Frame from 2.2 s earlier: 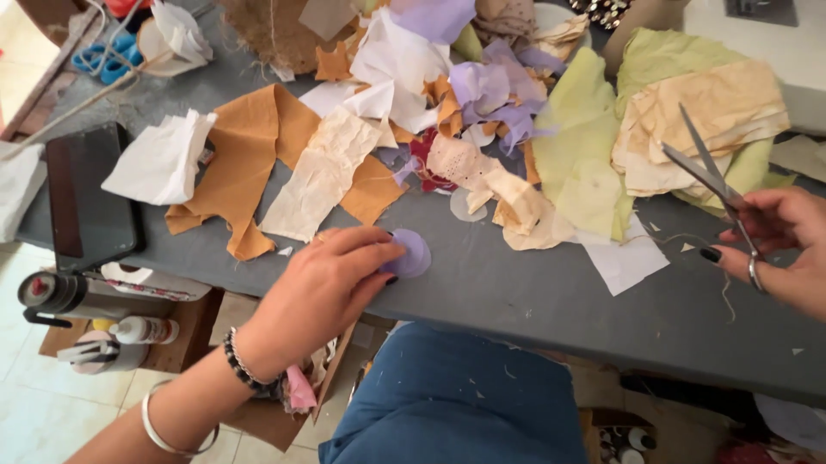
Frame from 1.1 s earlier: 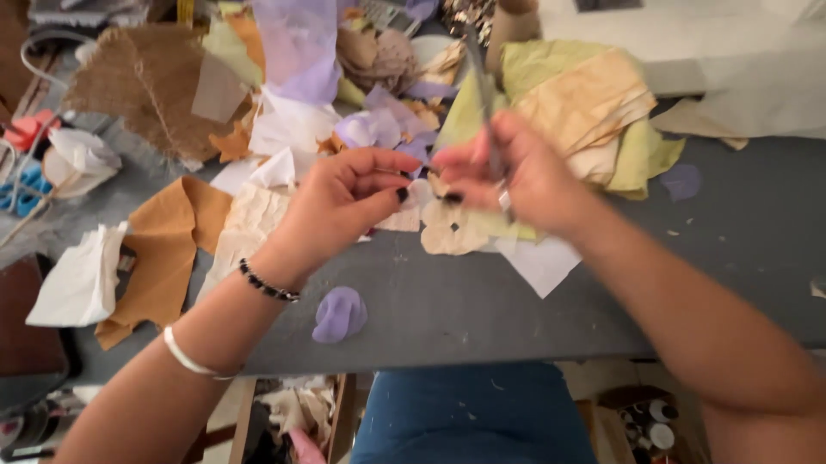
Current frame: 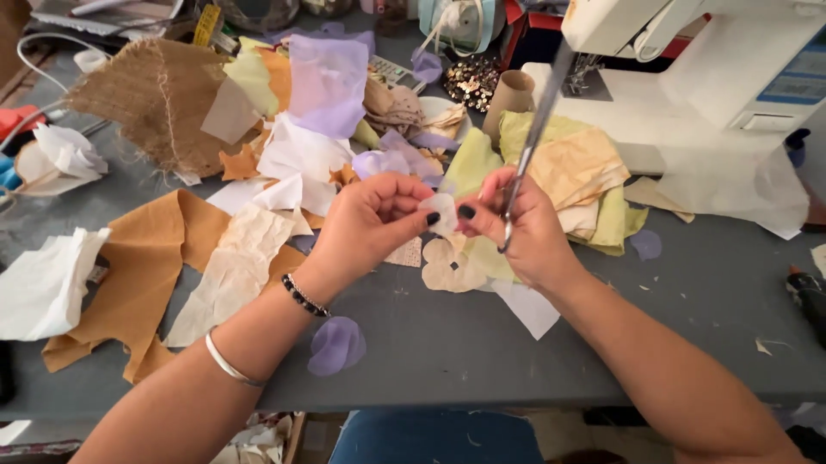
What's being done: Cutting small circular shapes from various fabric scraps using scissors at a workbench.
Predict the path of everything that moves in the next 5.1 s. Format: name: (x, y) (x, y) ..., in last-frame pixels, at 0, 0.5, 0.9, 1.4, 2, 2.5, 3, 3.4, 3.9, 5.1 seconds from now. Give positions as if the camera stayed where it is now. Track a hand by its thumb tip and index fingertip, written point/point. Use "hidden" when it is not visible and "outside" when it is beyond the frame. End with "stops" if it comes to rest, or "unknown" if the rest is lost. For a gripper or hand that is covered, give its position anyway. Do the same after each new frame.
metal scissors: (529, 148) (500, 163) (504, 167) (498, 160) (497, 160) (503, 158) (505, 160) (514, 164) (514, 164) (435, 202)
small white sheer fabric circle: (440, 213) (440, 220) (443, 221) (434, 229) (440, 230) (440, 229) (439, 219) (441, 213) (440, 216) (410, 193)
left hand: (435, 218)/(432, 199) (434, 230)/(443, 201) (442, 242)/(454, 194) (438, 230)/(446, 217) (438, 231)/(448, 222) (435, 230)/(448, 219) (448, 222)/(451, 206) (449, 222)/(451, 203) (442, 226)/(441, 211) (419, 196)/(427, 189)
right hand: (460, 208)/(481, 196) (445, 231)/(472, 208) (450, 231)/(477, 207) (442, 231)/(466, 208) (449, 224)/(466, 209) (450, 230)/(469, 207) (446, 229)/(471, 210) (449, 221)/(477, 209) (449, 224)/(477, 208) (423, 273)/(454, 232)

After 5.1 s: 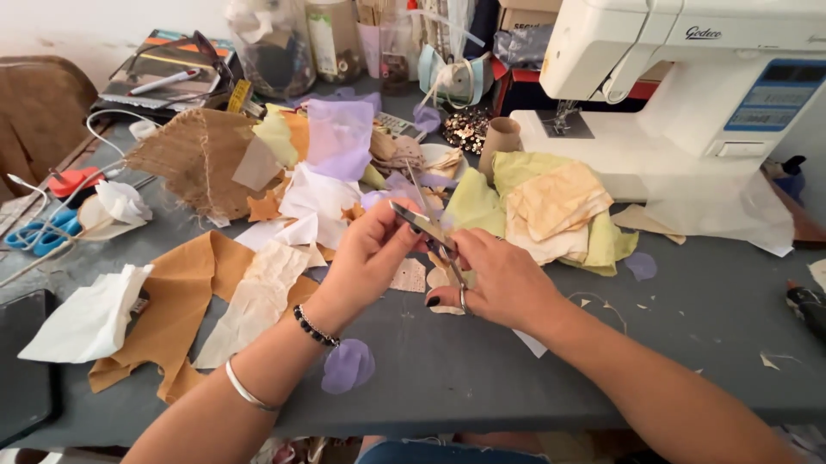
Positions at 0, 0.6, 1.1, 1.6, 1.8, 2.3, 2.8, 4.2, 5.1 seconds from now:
metal scissors: (435, 232) (436, 230) (508, 219) (495, 207) (497, 208) (475, 227) (484, 221) (490, 182) (546, 165)
small white sheer fabric circle: (412, 223) (416, 224) (435, 238) (442, 237) (441, 240) (442, 246) (436, 231) (441, 247) hidden
left hand: (419, 225)/(426, 219) (417, 226)/(423, 230) (433, 237)/(439, 220) (446, 250)/(450, 222) (437, 242)/(446, 233) (436, 247)/(439, 249) (444, 243)/(434, 231) (442, 233)/(449, 234) (377, 405)/(376, 349)
right hand: (427, 296)/(455, 258) (427, 289)/(464, 266) (442, 261)/(464, 242) (452, 247)/(480, 232) (455, 247)/(477, 236) (446, 259)/(467, 240) (448, 252)/(470, 242) (452, 244)/(473, 231) (514, 184)/(506, 183)

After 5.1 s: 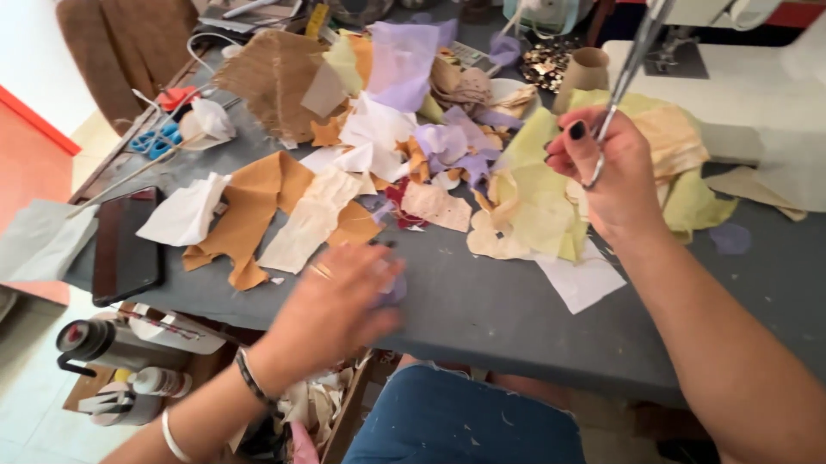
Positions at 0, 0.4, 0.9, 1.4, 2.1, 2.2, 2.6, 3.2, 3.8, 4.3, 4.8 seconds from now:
metal scissors: (616, 101) (617, 101) (640, 98) (639, 99) (620, 102) (618, 103) (616, 102) (611, 106) (687, 91) (699, 90) (649, 84)
cream fabric circle: hidden hidden hidden hidden hidden hidden hidden (488, 63) (575, 107) (588, 101) (562, 138)
crumpled purple fabric scraps: (452, 144) (452, 144) (452, 144) (456, 133) (496, 143) (504, 170) (500, 161) stops
bunch of small orange fabric scraps: (416, 160) (416, 160) (416, 160) (416, 160) (416, 160) (416, 160) (416, 160) (492, 89) (513, 108) (533, 126) (522, 125)
left hand: (397, 319)/(402, 269) (411, 365)/(403, 270) (404, 208)/(417, 183) (429, 133)/(444, 127) (484, 142)/(516, 128) (481, 168)/(534, 148) (437, 116)/(444, 109) (460, 75)/(479, 74) (501, 86)/(514, 89) (521, 81)/(580, 63) (410, 92)/(422, 93)
right hand: (572, 120)/(566, 119) (577, 127)/(567, 130) (599, 114)/(573, 123) (596, 116)/(576, 119) (564, 131)/(558, 132) (561, 133)/(558, 134) (556, 134)/(556, 135) (545, 145)/(552, 140) (595, 113)/(619, 107) (608, 108)/(633, 102) (586, 138)/(594, 124)

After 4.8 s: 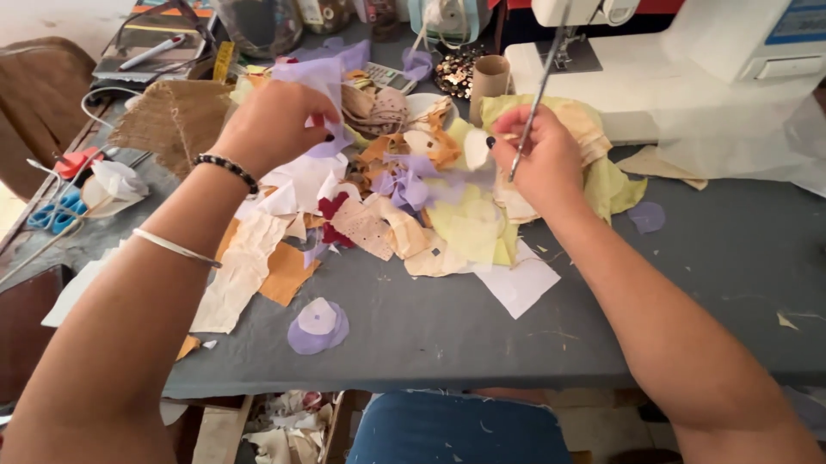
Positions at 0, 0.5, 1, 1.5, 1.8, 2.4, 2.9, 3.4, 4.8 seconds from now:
metal scissors: (542, 88) (554, 88) (551, 85) (565, 91) (562, 95) (556, 97) (494, 150) (479, 139) (529, 102)
cream fabric circle: (476, 148) (484, 169) stops
small purple sheer fabric circle: hidden hidden hidden hidden hidden hidden (423, 161) (423, 161) (485, 124)
crumpled purple fabric scraps: (409, 180) (409, 180) (409, 180) (438, 169) (370, 129) (358, 165) (315, 169) stops
bunch of small orange fabric scraps: (434, 139) (434, 139) (434, 139) (434, 135) (382, 127) hidden hidden hidden hidden
large lilac sheer fabric piece: (314, 93) (290, 85) (284, 101) (270, 127) stops
light green fabric piece: (470, 217) (470, 217) (470, 217) (470, 217) (470, 217) (470, 217) (487, 218) (513, 219) (495, 151)
left hand: (318, 126)/(332, 124) (289, 131)/(297, 138) (311, 162)/(292, 154) (407, 169)/(423, 176) (336, 111)/(359, 105) (343, 123)/(314, 145) (426, 214)/(442, 210) (396, 177)/(387, 170) (440, 129)/(453, 133)
right hand: (497, 146)/(502, 132) (494, 138)/(508, 119) (488, 138)/(504, 119) (506, 130)/(516, 111) (507, 128)/(518, 110) (503, 131)/(514, 113) (461, 176)/(470, 156) (484, 192)/(495, 157) (494, 131)/(511, 127)

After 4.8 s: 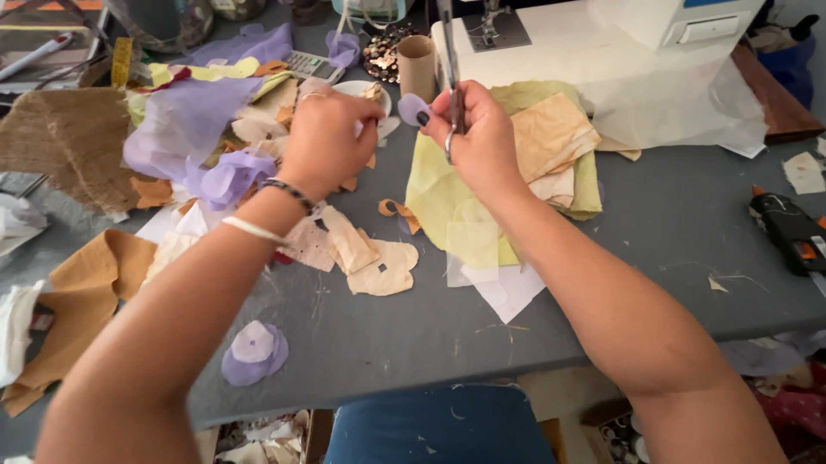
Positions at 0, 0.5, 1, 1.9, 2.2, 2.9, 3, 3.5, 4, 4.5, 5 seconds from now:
metal scissors: (454, 84) (408, 130) (328, 195) (369, 147) (410, 130) (381, 151) (388, 150) (404, 160) (388, 137) (371, 141) (376, 141)
small purple sheer fabric circle: (413, 110) (373, 163) (333, 241) (359, 198) (354, 224) (356, 215) (359, 214) (358, 222) (350, 213) (344, 212) (344, 218)
white sheer circle with hole: (383, 126) (274, 327) (304, 343) stops
left hand: (367, 120)/(382, 122) (253, 332)/(262, 311) (225, 369)/(234, 341) (337, 211)/(340, 190) (339, 227)/(344, 205) (332, 224)/(342, 208) (327, 228)/(340, 208) (327, 237)/(330, 213) (322, 220)/(326, 202) (309, 219)/(318, 208) (312, 222)/(319, 217)
right hand: (423, 118)/(439, 112) (380, 170)/(381, 153) (324, 262)/(330, 230) (356, 218)/(364, 181) (371, 188)/(382, 172) (356, 224)/(371, 192) (362, 221)/(375, 188) (375, 219)/(384, 185) (361, 197)/(371, 178) (351, 206)/(362, 189) (351, 217)/(364, 187)

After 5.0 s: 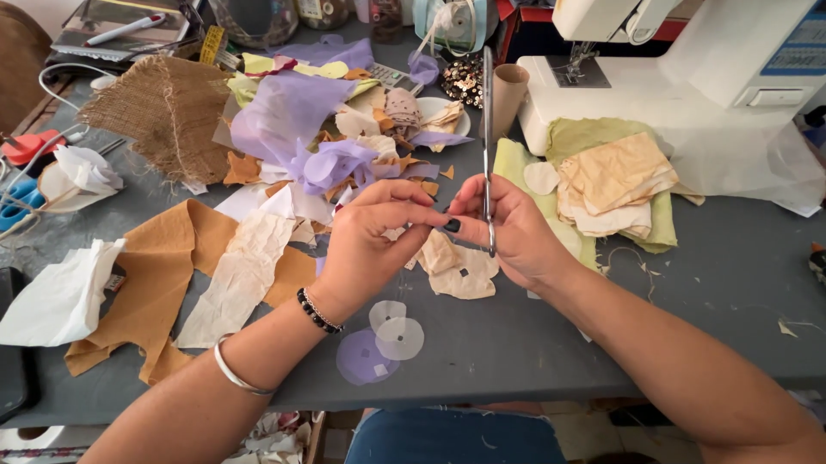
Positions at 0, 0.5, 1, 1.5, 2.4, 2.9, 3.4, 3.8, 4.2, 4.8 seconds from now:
metal scissors: (488, 155) (486, 156) (485, 157) (485, 159) (440, 204) (436, 204) (442, 201) (527, 171) (522, 170) (526, 160)
small purple sheer fabric circle: (443, 223) (445, 215) (441, 218) (437, 210) (413, 190) (408, 192) (413, 193) (430, 199) (438, 216) (445, 211)
left hand: (429, 220)/(442, 216) (439, 220)/(444, 201) (436, 216)/(437, 202) (443, 219)/(443, 204) (420, 197)/(424, 186) (415, 195)/(419, 188) (418, 197)/(424, 194) (423, 200)/(438, 196) (428, 205)/(446, 200) (431, 220)/(434, 182)
right hand: (451, 223)/(464, 197) (451, 222)/(464, 197) (448, 223)/(461, 200) (447, 222)/(462, 203) (429, 268)/(459, 218) (430, 271)/(464, 235) (433, 263)/(464, 244) (456, 220)/(480, 196) (454, 218)/(477, 197) (465, 203)/(484, 193)

